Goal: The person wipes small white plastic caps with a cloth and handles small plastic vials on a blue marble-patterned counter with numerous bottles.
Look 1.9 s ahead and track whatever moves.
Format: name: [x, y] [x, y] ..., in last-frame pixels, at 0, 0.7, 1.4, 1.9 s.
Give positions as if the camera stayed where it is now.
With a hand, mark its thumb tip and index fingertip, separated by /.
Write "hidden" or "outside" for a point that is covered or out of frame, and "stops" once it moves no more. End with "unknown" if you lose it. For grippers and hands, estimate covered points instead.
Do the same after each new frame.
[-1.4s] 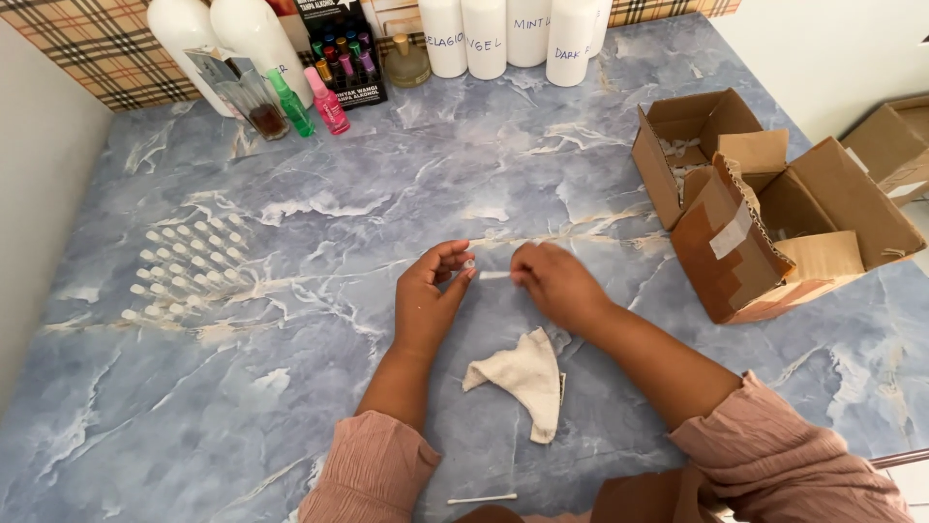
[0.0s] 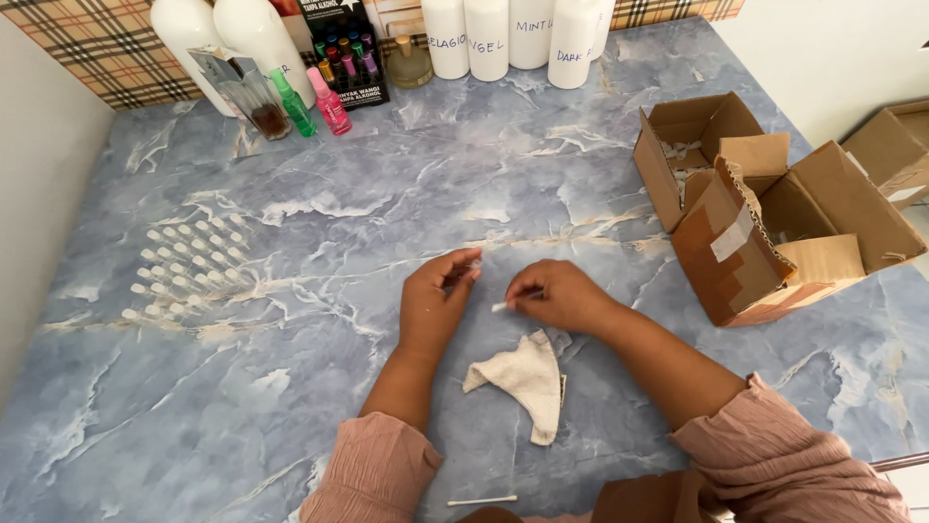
white cotton swab: [514, 302] [510, 321] stops
small clear plastic vial: [475, 264] [490, 225] [493, 233] [493, 239]
left hand: [477, 271]/[478, 252] [485, 218]/[487, 210] [489, 250]/[487, 229] [491, 249]/[489, 234]
right hand: [510, 307]/[507, 297] [494, 232]/[485, 204] [492, 224]/[486, 210] [496, 232]/[486, 227]

